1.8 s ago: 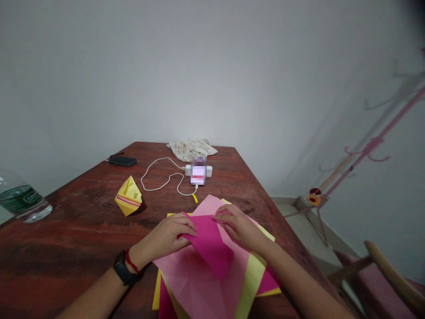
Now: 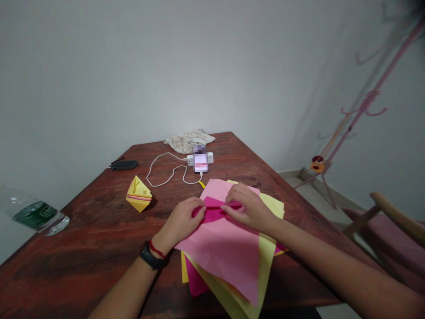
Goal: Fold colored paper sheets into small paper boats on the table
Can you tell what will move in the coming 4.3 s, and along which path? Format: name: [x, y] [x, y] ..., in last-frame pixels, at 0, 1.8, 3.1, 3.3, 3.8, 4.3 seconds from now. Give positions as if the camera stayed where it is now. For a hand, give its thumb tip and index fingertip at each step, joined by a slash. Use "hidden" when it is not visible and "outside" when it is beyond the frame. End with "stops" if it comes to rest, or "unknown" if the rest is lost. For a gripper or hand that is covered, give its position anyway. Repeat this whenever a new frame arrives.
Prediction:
magenta folded paper boat: [213, 210] [204, 214] [213, 203] [215, 203] [214, 200] [214, 198]
left hand: [205, 209]/[209, 210] [215, 221]/[207, 186] [213, 220]/[209, 199] [214, 221]/[210, 207] [209, 212]/[207, 212] [212, 213]/[209, 211]
right hand: [223, 209]/[226, 208] [212, 230]/[207, 196] [229, 198]/[216, 188] [220, 205]/[217, 179] [219, 215]/[217, 180] [217, 211]/[215, 191]

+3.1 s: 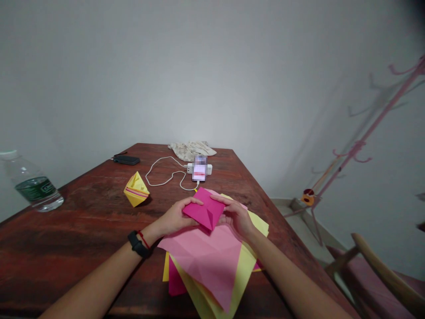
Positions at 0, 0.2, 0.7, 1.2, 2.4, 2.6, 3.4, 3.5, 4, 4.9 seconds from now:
magenta folded paper boat: [206, 209] [207, 210] [207, 207] [207, 206] [201, 223] [201, 223] [199, 225] [199, 227] [200, 235] [204, 231]
left hand: [203, 225]/[203, 205] [204, 226]/[202, 213] [201, 217]/[198, 217] [203, 218]/[200, 216] [202, 215]/[202, 207] [199, 212]/[201, 211] [198, 204]/[198, 209] [197, 203]/[198, 208] [201, 208]/[201, 214] [204, 221]/[207, 211]
right hand: [221, 207]/[210, 197] [212, 212]/[213, 189] [209, 221]/[212, 190] [208, 217]/[209, 200] [209, 216]/[203, 216] [207, 217]/[204, 217] [208, 221]/[201, 208] [209, 223]/[199, 208] [207, 222]/[198, 213] [210, 211]/[209, 206]

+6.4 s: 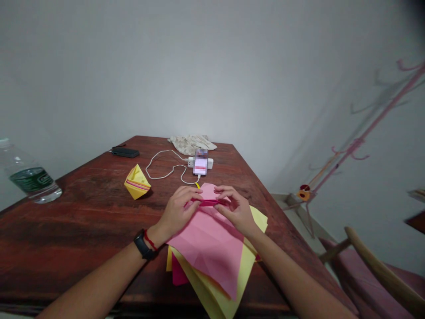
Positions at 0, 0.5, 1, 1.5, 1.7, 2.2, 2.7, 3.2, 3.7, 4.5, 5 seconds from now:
magenta folded paper boat: [209, 202] [212, 203] [211, 195] [212, 194] [208, 198] [206, 198] [206, 197] [206, 200] stops
left hand: [199, 202]/[204, 203] [197, 202]/[203, 204] [201, 202]/[204, 198] [201, 199]/[201, 195] [198, 194]/[197, 195] [196, 191]/[196, 191] [196, 191]/[197, 192] [196, 194]/[194, 193] [202, 204]/[201, 192] [199, 198]/[200, 194] [199, 198]/[200, 202]
right hand: [215, 206]/[217, 202] [217, 207]/[220, 194] [219, 201]/[214, 197] [220, 201]/[214, 196] [221, 199]/[216, 190] [220, 198]/[220, 188] [220, 197]/[220, 196] [220, 197]/[223, 195] [221, 195]/[224, 194] [216, 200]/[218, 194] [217, 199]/[219, 199]

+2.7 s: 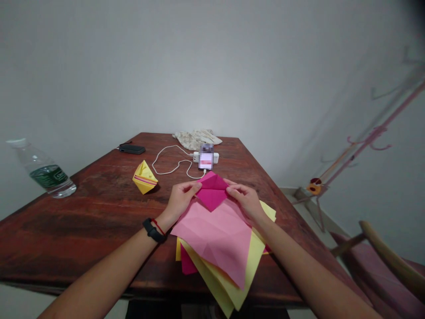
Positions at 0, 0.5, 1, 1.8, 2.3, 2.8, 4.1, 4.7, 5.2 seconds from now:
magenta folded paper boat: [212, 191] [212, 193] [214, 195] [213, 194] [214, 195] [216, 197] [219, 198] [216, 196] [211, 198]
left hand: [202, 185]/[203, 186] [203, 188]/[200, 187] [209, 198]/[207, 186] [205, 192]/[206, 188] [205, 192]/[207, 195] [206, 191]/[207, 197] [214, 208]/[215, 192] [215, 207]/[216, 189] [207, 202]/[212, 186]
right hand: [227, 191]/[226, 190] [226, 190]/[230, 189] [227, 189]/[230, 188] [223, 193]/[224, 188] [223, 193]/[225, 193] [230, 186]/[229, 189] [222, 203]/[219, 190] [218, 206]/[216, 183] [222, 205]/[213, 188]

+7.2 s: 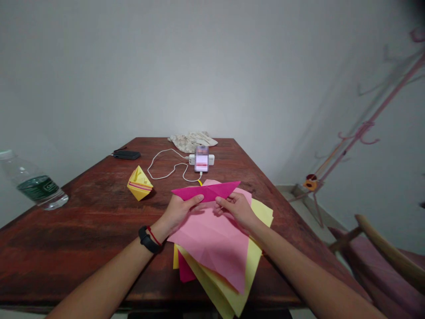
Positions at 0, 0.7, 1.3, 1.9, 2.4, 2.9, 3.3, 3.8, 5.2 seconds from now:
magenta folded paper boat: [208, 192] [211, 200] [209, 213] [232, 205] [241, 198] [243, 196] [236, 192] [225, 193] [218, 193]
stack of yellow paper boats: [139, 183] [139, 183] [139, 183] [139, 183] [155, 181] [173, 179] [189, 177] [207, 188] [204, 191]
left hand: [205, 196]/[203, 193] [201, 190]/[195, 187] [206, 197]/[202, 186] [189, 182]/[187, 172] unknown
right hand: [216, 199]/[215, 201] [238, 178]/[231, 184] [212, 210]/[212, 204] [216, 201]/[218, 207] [220, 191]/[219, 200] [224, 190]/[220, 199] [226, 188]/[221, 194] [226, 189]/[222, 189] [224, 194]/[220, 192]

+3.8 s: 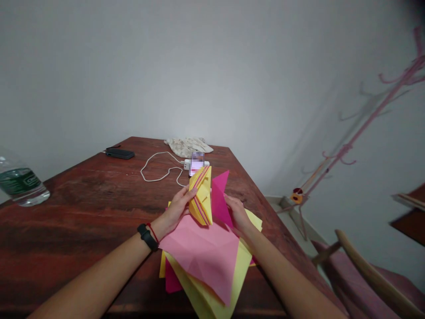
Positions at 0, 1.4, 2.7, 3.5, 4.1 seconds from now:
magenta folded paper boat: [220, 200] [213, 201] [194, 186] [144, 196] [144, 196]
stack of yellow paper boats: [201, 195] [199, 197] [190, 181] [139, 189] [139, 189]
left hand: [198, 191]/[201, 188] [201, 191]/[197, 185] [192, 188]/[184, 171] [177, 189]/[172, 170] [209, 223]/[215, 205]
right hand: [220, 196]/[215, 196] [217, 201]/[213, 200] [211, 206]/[207, 203] [209, 210]/[203, 209] [209, 208]/[204, 210]

